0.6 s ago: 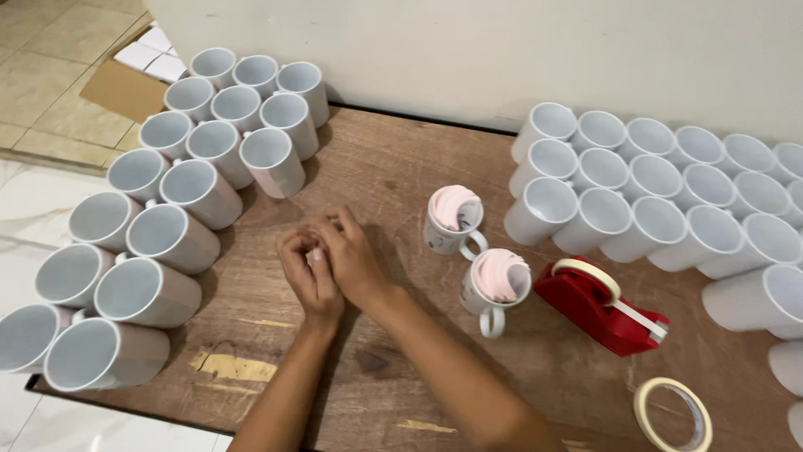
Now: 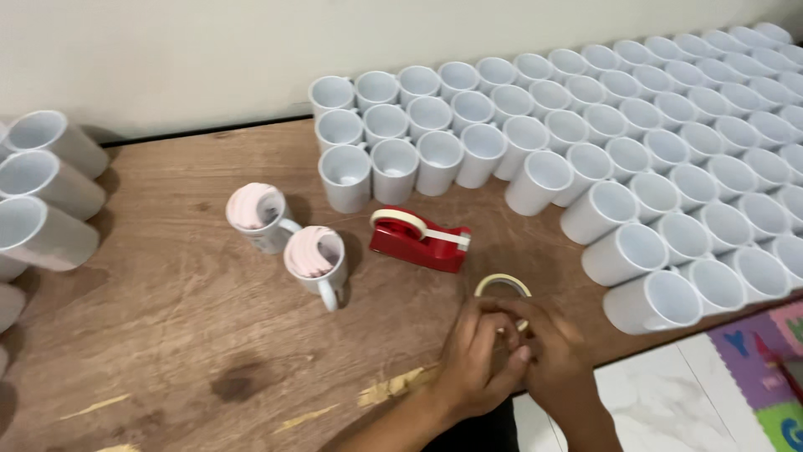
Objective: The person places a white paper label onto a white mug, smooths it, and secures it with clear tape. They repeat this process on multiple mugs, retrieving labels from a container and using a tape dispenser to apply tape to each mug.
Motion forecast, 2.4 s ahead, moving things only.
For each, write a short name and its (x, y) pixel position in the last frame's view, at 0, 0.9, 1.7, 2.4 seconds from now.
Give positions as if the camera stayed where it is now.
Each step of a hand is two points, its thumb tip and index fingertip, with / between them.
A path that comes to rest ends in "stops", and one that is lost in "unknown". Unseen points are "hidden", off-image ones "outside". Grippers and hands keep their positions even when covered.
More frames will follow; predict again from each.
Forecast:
plain white mug: (652, 303) (655, 322) (408, 349) (424, 333)
left hand: (524, 349)/(512, 340) (558, 360)/(550, 345) (388, 341)/(376, 351) (426, 356)/(424, 334)
right hand: (519, 344)/(496, 304) (652, 347)/(668, 359) (425, 418)/(431, 323) (464, 329)/(451, 325)

